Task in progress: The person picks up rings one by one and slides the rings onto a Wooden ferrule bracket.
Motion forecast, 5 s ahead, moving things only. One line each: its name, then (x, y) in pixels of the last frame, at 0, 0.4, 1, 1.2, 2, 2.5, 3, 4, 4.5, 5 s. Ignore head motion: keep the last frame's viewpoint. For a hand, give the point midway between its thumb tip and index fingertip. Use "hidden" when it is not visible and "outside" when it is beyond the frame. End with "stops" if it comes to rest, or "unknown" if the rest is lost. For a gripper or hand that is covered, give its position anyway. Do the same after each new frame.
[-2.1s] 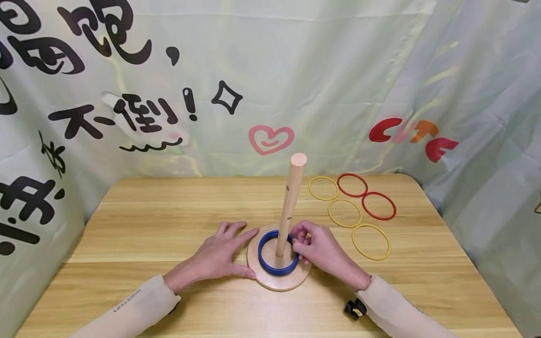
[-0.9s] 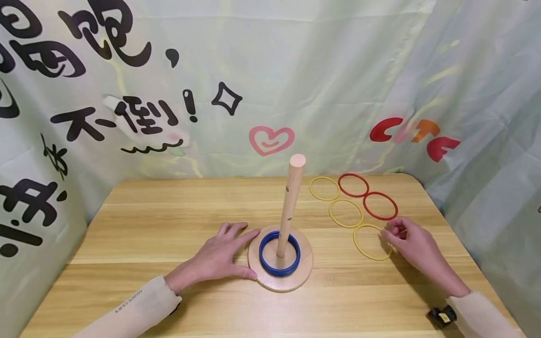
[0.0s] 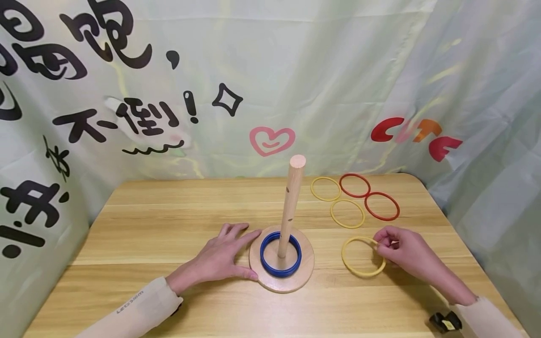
yellow plastic ring: (363, 257) (354, 258) (356, 191) (350, 177) (290, 199) (283, 230) (280, 247) stops
right hand: (382, 248) (372, 246) (379, 186) (373, 170) (316, 189) (306, 222) (302, 240) (306, 241) (339, 223) (363, 209)

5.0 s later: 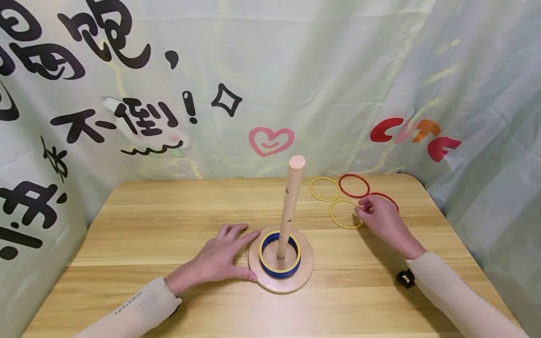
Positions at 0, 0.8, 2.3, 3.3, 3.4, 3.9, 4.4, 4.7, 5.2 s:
yellow plastic ring: (347, 214) (342, 219) (334, 179) (288, 213) (284, 218) (277, 240) (277, 248) stops
right hand: (362, 209) (364, 215) (341, 178) (311, 205) (309, 210) (299, 233) (297, 242) stops

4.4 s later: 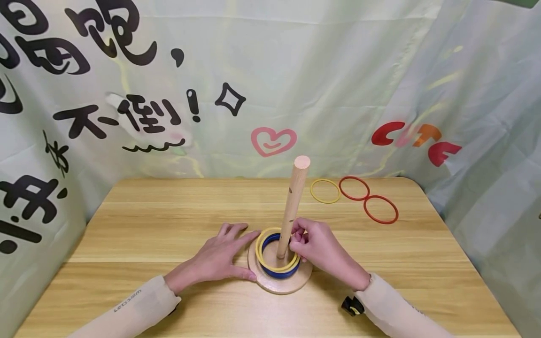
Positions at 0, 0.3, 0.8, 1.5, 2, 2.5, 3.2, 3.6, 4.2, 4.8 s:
yellow plastic ring: (325, 192) (325, 192) (325, 192) (325, 192) (325, 192) (323, 195) (324, 211) (327, 211) (339, 185) (301, 196)
right hand: (297, 242) (300, 243) (300, 240) (328, 210) (326, 203) (324, 207) (334, 202) (345, 203) (357, 176) (326, 184)

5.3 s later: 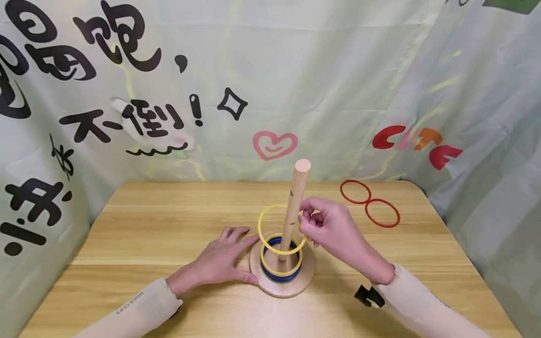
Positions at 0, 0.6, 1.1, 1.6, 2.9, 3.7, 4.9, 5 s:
yellow plastic ring: (282, 229) (279, 251) stops
red plastic ring: (382, 213) (382, 213) (382, 213) (382, 213) (381, 212) (356, 245) (321, 196) (316, 188)
right hand: (304, 219) (298, 241) (299, 242) (308, 239) (380, 225) (366, 242) (350, 181) (345, 175)

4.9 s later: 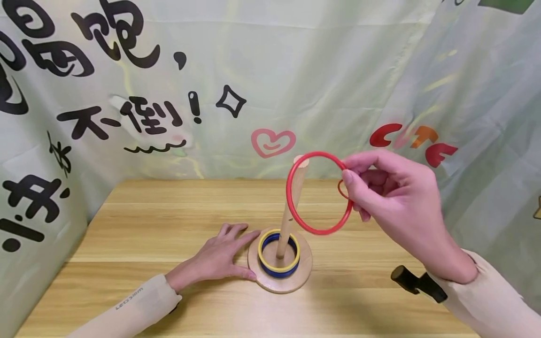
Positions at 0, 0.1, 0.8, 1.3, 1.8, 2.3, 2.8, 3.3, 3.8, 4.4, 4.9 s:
red plastic ring: (320, 192) (315, 184) (288, 213) (280, 237) (278, 248) stops
red plastic ring: (350, 190) (350, 190) (350, 190) (350, 190) (350, 190) (350, 190) (350, 190) (353, 188) (340, 201) (330, 239) (329, 232)
right hand: (347, 178) (343, 171) (309, 203) (299, 227) (297, 238) (312, 227) (352, 197) (354, 199) (344, 209) (344, 229) (356, 214)

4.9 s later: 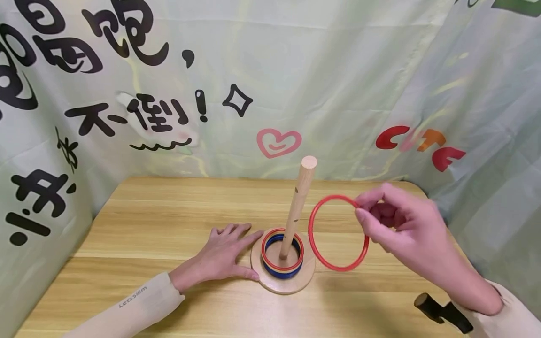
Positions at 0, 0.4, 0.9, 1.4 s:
red plastic ring: (339, 233) (327, 185) (300, 197) (283, 232)
right hand: (363, 216) (358, 173) (323, 188) (306, 222)

